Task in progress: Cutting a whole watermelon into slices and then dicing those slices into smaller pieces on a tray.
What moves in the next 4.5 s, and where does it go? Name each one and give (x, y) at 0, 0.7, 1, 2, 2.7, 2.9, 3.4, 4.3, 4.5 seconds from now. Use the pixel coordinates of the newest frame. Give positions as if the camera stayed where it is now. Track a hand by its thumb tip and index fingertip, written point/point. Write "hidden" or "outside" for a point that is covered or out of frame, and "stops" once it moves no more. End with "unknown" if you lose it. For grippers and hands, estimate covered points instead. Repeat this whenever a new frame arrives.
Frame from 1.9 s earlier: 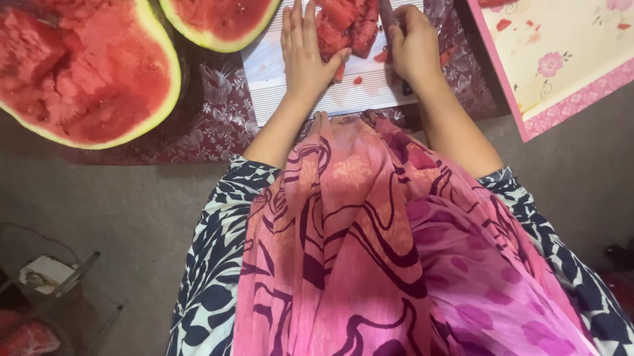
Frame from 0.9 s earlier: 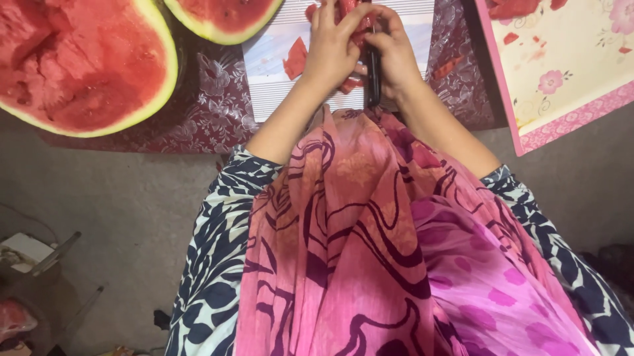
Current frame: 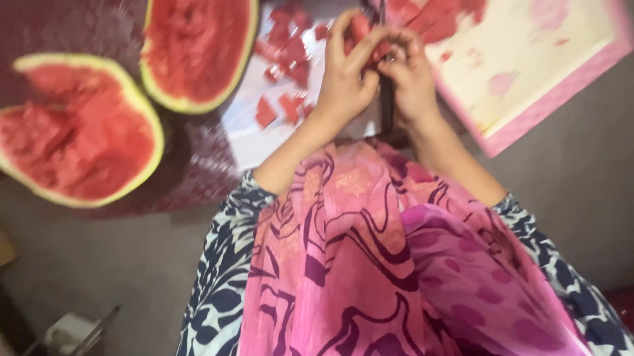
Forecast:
black-handled kitchen knife: (384, 67) (442, 42) (421, 12) hidden (336, 113) (322, 111) (336, 100) (352, 85) (386, 68)
handful of diced watermelon: (365, 40) (424, 24) (398, 23) hidden hidden hidden hidden hidden hidden
handful of diced watermelon: (285, 54) (285, 54) (285, 54) (301, 103) (303, 102) (297, 104) (310, 101) (332, 73) (373, 38)
left hand: (369, 69)/(384, 28) (429, 51)/(441, 3) (398, 51)/(395, 12) (349, 152)/(293, 108) (328, 112)/(306, 88) (318, 113)/(296, 92) (297, 101)/(295, 83) (311, 78)/(319, 48) (348, 52)/(361, 16)
right hand: (383, 68)/(389, 34) (440, 35)/(446, 1) (424, 26)/(423, 2) (344, 60)/(331, 56) (324, 96)/(316, 83) (321, 100)/(312, 88) (346, 99)/(337, 85) (349, 71)/(344, 45) (391, 47)/(391, 18)

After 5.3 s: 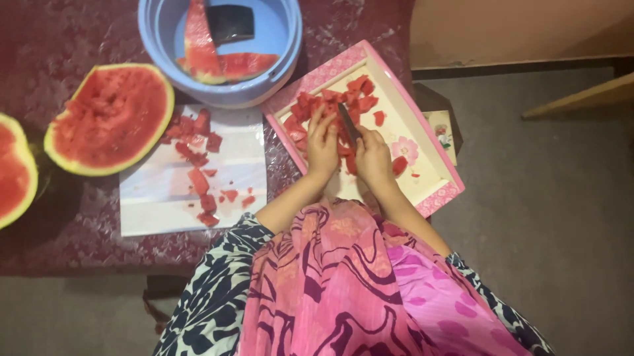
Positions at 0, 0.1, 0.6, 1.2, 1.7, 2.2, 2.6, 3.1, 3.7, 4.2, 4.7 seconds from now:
black-handled kitchen knife: (352, 131) (345, 131) (319, 175) (308, 164) hidden hidden hidden (305, 160) (286, 176) (303, 167) (367, 161)
handful of diced watermelon: (342, 133) (332, 144) hidden hidden hidden hidden hidden hidden hidden hidden hidden
handful of diced watermelon: (193, 140) (193, 140) (271, 180) (281, 167) (279, 154) (277, 163) (282, 171) (286, 165) (272, 168) (283, 149) (363, 140)
left hand: (331, 126)/(334, 114) (314, 126)/(317, 115) (282, 209)/(268, 170) (294, 176)/(268, 160) (298, 181)/(244, 154) (298, 182)/(243, 149) (290, 170)/(251, 145) (273, 158)/(267, 143) (255, 170)/(268, 151) (253, 152)/(277, 131) (345, 139)/(354, 122)
right hand: (359, 139)/(358, 126) (354, 138)/(352, 127) (331, 174)/(325, 172) (327, 167)/(317, 162) (313, 134)/(310, 126) (296, 144)/(282, 137) (305, 155)/(293, 149) (311, 169)/(311, 162) (285, 165)/(280, 156) (302, 148)/(296, 138) (370, 140)/(365, 129)

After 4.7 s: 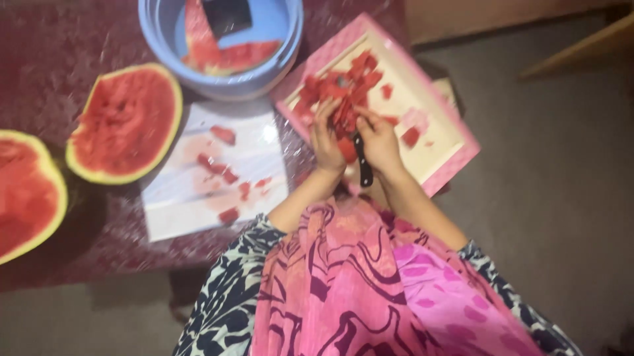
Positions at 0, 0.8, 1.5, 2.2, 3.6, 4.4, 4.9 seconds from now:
black-handled kitchen knife: (358, 140) (345, 158) (334, 172) (317, 172) (277, 143) (352, 107) (363, 109)
few watermelon chunks: (220, 168) (220, 168) (301, 157) (284, 161) (281, 145) (357, 109) (371, 123)
left hand: (328, 121)/(336, 102) (345, 140)/(342, 127) (300, 180)/(298, 157) (275, 173)/(272, 150) (287, 156)/(269, 143) (356, 128)/(348, 109) (357, 129)/(357, 109)
right hand: (357, 118)/(352, 107) (384, 114)/(381, 106) (349, 174)/(341, 168) (324, 178)/(321, 163) (295, 163)/(291, 151) (364, 137)/(367, 123) (389, 130)/(385, 120)

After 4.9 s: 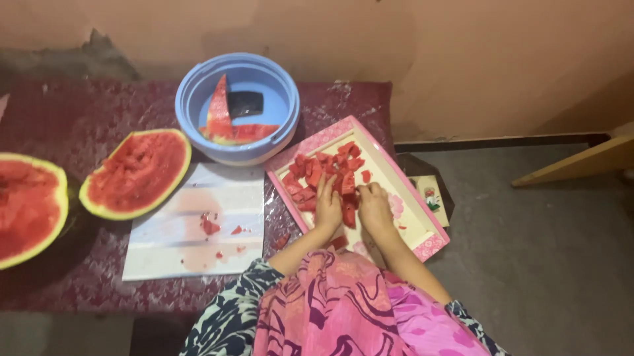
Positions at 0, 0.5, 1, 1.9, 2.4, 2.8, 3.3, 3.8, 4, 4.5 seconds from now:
black-handled kitchen knife: (337, 174) (346, 176) (279, 211) (301, 207) (374, 175) (359, 195) (318, 246) (307, 236) (315, 225) (355, 179)
small watermelon cube: (209, 226) (209, 226) (209, 226) (269, 192) (370, 179) hidden hidden hidden hidden hidden
small watermelon scrap: hidden hidden hidden (255, 225) (255, 225) (255, 225) (313, 243) (296, 231) (304, 219) hidden
left hand: (335, 192)/(336, 175) (290, 205)/(284, 190) (255, 217)/(242, 206) (264, 205)/(276, 176) (351, 178)/(352, 159) (331, 203)/(324, 192) (307, 243)/(304, 236) (297, 228)/(295, 220) (305, 217)/(305, 208) (356, 188)/(350, 186)
right hand: (361, 195)/(358, 187) (356, 186)/(347, 174) (291, 222)/(289, 211) (306, 213)/(307, 198) (386, 189)/(381, 175) (370, 204)/(366, 187) (327, 255)/(323, 242) (311, 246)/(310, 228) (317, 235)/(320, 219) (367, 187)/(368, 186)

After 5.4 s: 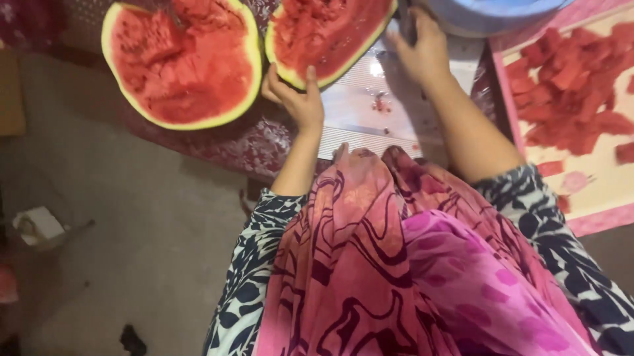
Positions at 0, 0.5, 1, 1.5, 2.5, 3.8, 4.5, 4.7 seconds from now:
black-handled kitchen knife: (406, 22) (377, 95) (418, 90) (398, 90) (360, 133) (344, 147) hidden hidden
watermelon quarter wedge: (327, 32) (302, 69) (326, 100) (324, 110) (323, 106) (294, 115) (288, 97) (289, 87)
left hand: (314, 71)/(273, 64) (264, 87)/(267, 72) (267, 85)/(279, 66) (276, 81)/(288, 73) (295, 107)/(303, 94) (321, 125)/(300, 107) (326, 134)/(297, 120) (328, 135)/(300, 122)
right hand: (394, 34)/(413, 8) (372, 40)/(376, 33) (389, 129)/(423, 91) (381, 125)/(417, 101) (338, 137)/(362, 113) (345, 130)/(345, 156) (341, 136)/(341, 157) (342, 138)/(346, 162)

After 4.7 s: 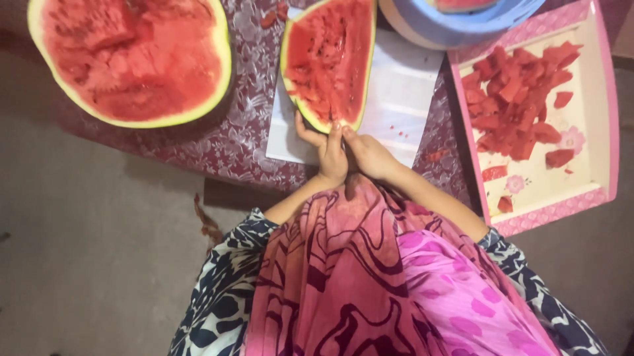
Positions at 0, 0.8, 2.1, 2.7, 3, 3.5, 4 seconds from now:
black-handled kitchen knife: hidden (405, 104) hidden (411, 88) (409, 90) (409, 91) (405, 97)
watermelon quarter wedge: (329, 63) (334, 83) (311, 87) stops
thin watermelon slice: hidden hidden (355, 84) (351, 86) (352, 89) (334, 89) (330, 96)
left hand: (334, 125)/(301, 110) (280, 93)/(265, 81) (322, 102)/(311, 100) (324, 96)/(319, 100) (320, 92)/(316, 104) (297, 89)/(305, 86) (306, 100)/(309, 93)
right hand: (348, 129)/(346, 156) (389, 46)/(413, 39) (432, 90)/(437, 77) (414, 85)/(419, 82) (411, 90)/(414, 95) (408, 89)/(409, 98) (403, 95)/(407, 99)

